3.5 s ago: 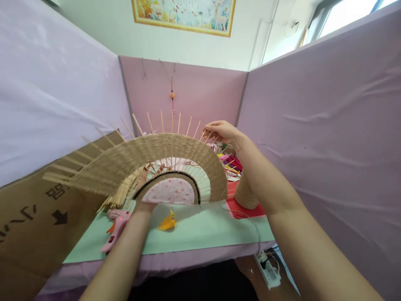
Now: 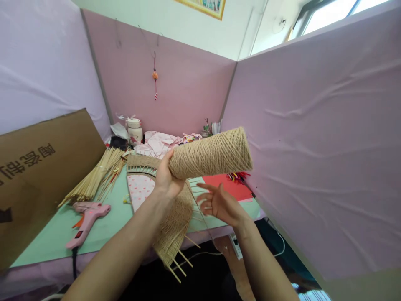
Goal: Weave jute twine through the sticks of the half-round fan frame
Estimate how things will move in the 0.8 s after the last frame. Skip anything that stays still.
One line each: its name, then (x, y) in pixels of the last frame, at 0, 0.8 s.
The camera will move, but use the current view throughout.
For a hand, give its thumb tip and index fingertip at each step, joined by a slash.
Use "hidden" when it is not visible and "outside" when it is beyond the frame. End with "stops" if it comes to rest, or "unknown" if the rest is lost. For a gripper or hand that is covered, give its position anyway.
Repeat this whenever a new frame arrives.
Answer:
spool of jute twine: (211, 155) (209, 179)
left hand: (175, 150)/(181, 148) (181, 163)/(183, 165)
right hand: (220, 184)/(200, 186) (237, 163)/(234, 172)

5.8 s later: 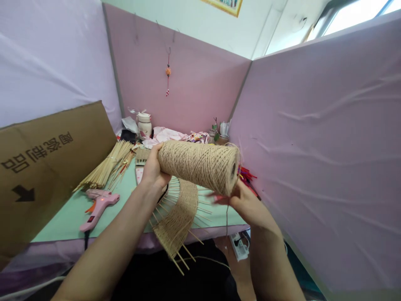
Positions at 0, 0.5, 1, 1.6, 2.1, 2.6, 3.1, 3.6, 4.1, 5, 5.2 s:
spool of jute twine: (199, 165) (178, 151) (171, 142) (189, 180) (187, 160) (208, 171) (190, 180) (172, 169) (195, 171) (174, 132) (189, 146)
left hand: (165, 142)/(169, 144) (148, 137)/(150, 137) (149, 141)/(152, 143) (173, 146)/(173, 147) (172, 136)/(168, 145) (177, 140)/(183, 144) (174, 140)/(175, 144) (162, 134)/(160, 138) (169, 132)/(173, 137) (150, 134)/(154, 137) (159, 136)/(164, 139)

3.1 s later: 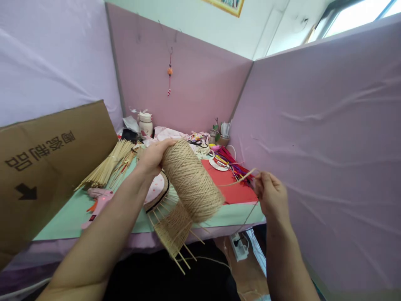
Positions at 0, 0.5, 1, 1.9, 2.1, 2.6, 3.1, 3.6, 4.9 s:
spool of jute twine: (192, 180) (174, 169) (197, 171) (176, 132) (191, 146) (202, 145) (196, 144) (196, 154) (193, 157)
left hand: (176, 140)/(177, 144) (165, 134)/(162, 138) (172, 132)/(175, 138) (153, 134)/(156, 137) (161, 136)/(166, 139) (171, 138)/(177, 140) (166, 133)/(171, 135) (171, 136)/(173, 141) (165, 131)/(168, 134)
right hand: (259, 175)/(254, 184) outside/(377, 220) (236, 195)/(219, 176) (273, 199)/(276, 202) (245, 184)/(253, 170) (189, 178)/(187, 180) (197, 184)/(199, 192) (210, 176)/(204, 181) (229, 175)/(218, 176)

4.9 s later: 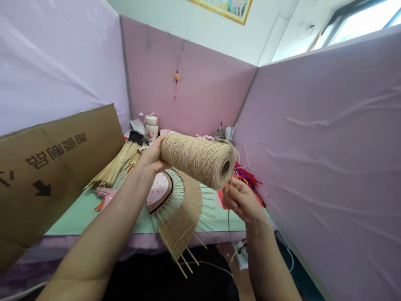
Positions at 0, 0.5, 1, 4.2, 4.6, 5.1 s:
spool of jute twine: (197, 159) (173, 146) hidden (213, 160) (190, 179) (185, 171)
left hand: (171, 133)/(173, 136) (146, 123)/(148, 128) unknown
right hand: (233, 178)/(222, 178) (334, 195)/(328, 213) (237, 191)/(240, 168) (221, 188)/(200, 181) (273, 175)/(270, 182) unknown

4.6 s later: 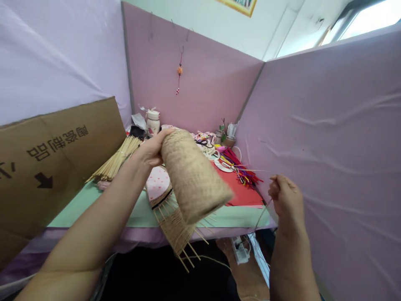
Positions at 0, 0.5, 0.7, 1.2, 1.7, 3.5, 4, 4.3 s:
spool of jute twine: (193, 176) (188, 167) (215, 193) (204, 138) (182, 141) (226, 157) (201, 169) (194, 144)
left hand: (178, 129)/(179, 136) (183, 133)/(175, 141) (196, 128)/(198, 137) (169, 117)/(176, 125) (169, 124)/(173, 131) (192, 123)/(198, 129) (179, 130)/(181, 137) (176, 120)/(173, 133)

